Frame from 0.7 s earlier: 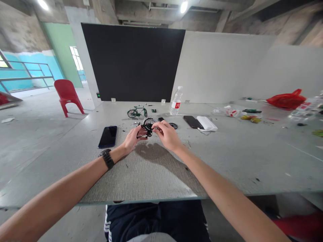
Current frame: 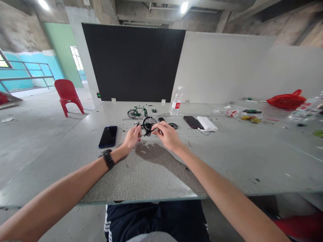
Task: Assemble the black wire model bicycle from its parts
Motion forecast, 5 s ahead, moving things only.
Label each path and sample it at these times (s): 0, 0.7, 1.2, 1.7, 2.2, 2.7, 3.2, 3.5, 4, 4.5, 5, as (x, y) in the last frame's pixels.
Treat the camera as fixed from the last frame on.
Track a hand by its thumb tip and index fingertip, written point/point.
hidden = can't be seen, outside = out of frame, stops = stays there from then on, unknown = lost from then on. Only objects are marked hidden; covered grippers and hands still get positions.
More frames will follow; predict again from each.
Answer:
left hand: (142, 125)/(139, 134) (148, 128)/(147, 135) (152, 136)/(154, 140) (151, 136)/(153, 138) (151, 135)/(150, 139) (153, 137)/(152, 142) (152, 136)/(151, 140) (152, 136)/(151, 140) (151, 136)/(151, 140) (151, 134)/(151, 137) (147, 129)/(150, 135)
right hand: (153, 131)/(152, 131) (150, 132)/(153, 132) (156, 125)/(159, 129) (156, 126)/(160, 130) (152, 130)/(153, 132) (157, 126)/(159, 130) (154, 128)/(155, 130) (156, 127)/(158, 129) stops

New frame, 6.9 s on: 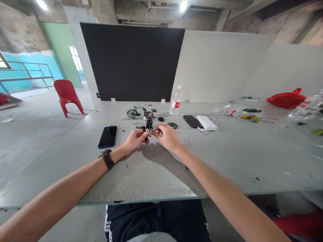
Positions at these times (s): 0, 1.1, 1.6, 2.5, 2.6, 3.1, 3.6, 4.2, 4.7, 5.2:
right hand: (152, 131)/(154, 132) (160, 124)/(159, 125) (160, 125)/(158, 124) (160, 124)/(158, 124) (160, 124)/(158, 124) (160, 124)/(158, 125) (160, 124)/(158, 125) (160, 124)/(158, 125) (153, 133)/(152, 135) (153, 133)/(153, 135)

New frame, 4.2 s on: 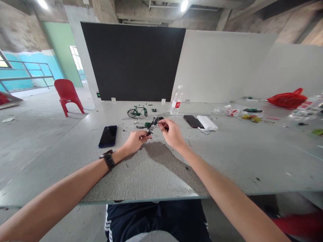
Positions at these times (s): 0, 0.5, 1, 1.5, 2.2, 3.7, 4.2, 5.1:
right hand: (160, 124)/(158, 125) (153, 132)/(153, 135) (153, 133)/(153, 135) (154, 131)/(154, 135) (158, 128)/(157, 130) (158, 129)/(157, 132) (153, 133)/(155, 139) (157, 127)/(158, 129)

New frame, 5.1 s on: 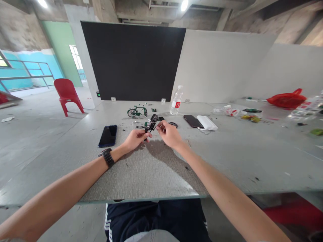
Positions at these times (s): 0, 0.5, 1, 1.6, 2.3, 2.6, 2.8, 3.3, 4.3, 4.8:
black model bicycle frame with rear wheel: (151, 124) (148, 123) (148, 124) (149, 124) (148, 124) (148, 124) (147, 124) (143, 123) (126, 122) (127, 122)
left hand: (150, 134)/(151, 138) (148, 130)/(149, 134) (145, 126)/(145, 134) (145, 126)/(145, 133) (144, 126)/(143, 133) (143, 126)/(143, 134) (143, 126)/(142, 133) (139, 122)/(136, 130) (123, 122)/(124, 125) (128, 121)/(125, 128)
right hand: (157, 127)/(158, 129) (153, 132)/(153, 134) (159, 128)/(158, 128) (158, 128)/(158, 126) (148, 134)/(152, 137) (150, 134)/(151, 137) (150, 135)/(151, 136) (153, 130)/(154, 132) (153, 131)/(154, 135) (152, 132)/(153, 136)

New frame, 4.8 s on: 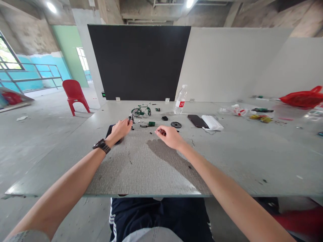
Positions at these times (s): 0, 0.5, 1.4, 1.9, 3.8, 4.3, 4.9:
black model bicycle front fork: (144, 126) (144, 126) (144, 126) (144, 126) hidden (148, 130) (152, 129)
left hand: (132, 121)/(129, 127) (135, 119)/(133, 122) (150, 136)/(149, 130) (152, 138)/(148, 130) unknown
right hand: (156, 132)/(157, 135) (160, 129)/(160, 131) (167, 128)/(163, 129) (170, 126)/(165, 128) (171, 129)/(170, 130) (165, 131)/(163, 130) (164, 129)/(164, 128)

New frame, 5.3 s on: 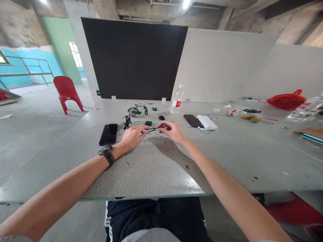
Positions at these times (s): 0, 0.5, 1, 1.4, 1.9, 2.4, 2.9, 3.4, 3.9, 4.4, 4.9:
curved black model fender: (163, 126) (156, 129) (153, 130) (148, 129) (147, 129) (147, 129) (146, 130) (146, 130) (145, 127) (148, 130) (150, 132)
left hand: (147, 132)/(149, 128) (147, 137)/(151, 133) (148, 136)/(150, 133) (149, 135)/(149, 133) (151, 135)/(150, 132) (151, 135)/(149, 134) (151, 136)/(151, 134) (150, 135)/(150, 134) (149, 132)/(149, 133) (151, 135)/(145, 139) (151, 135)/(147, 141)
right hand: (158, 128)/(158, 128) (154, 131)/(154, 126) (153, 132)/(154, 129) (153, 132)/(154, 130) (152, 133)/(155, 132) (152, 133)/(155, 132) (151, 134)/(155, 132) (151, 133)/(154, 132) (152, 131)/(151, 132) (152, 132)/(152, 132) (152, 134)/(151, 133)

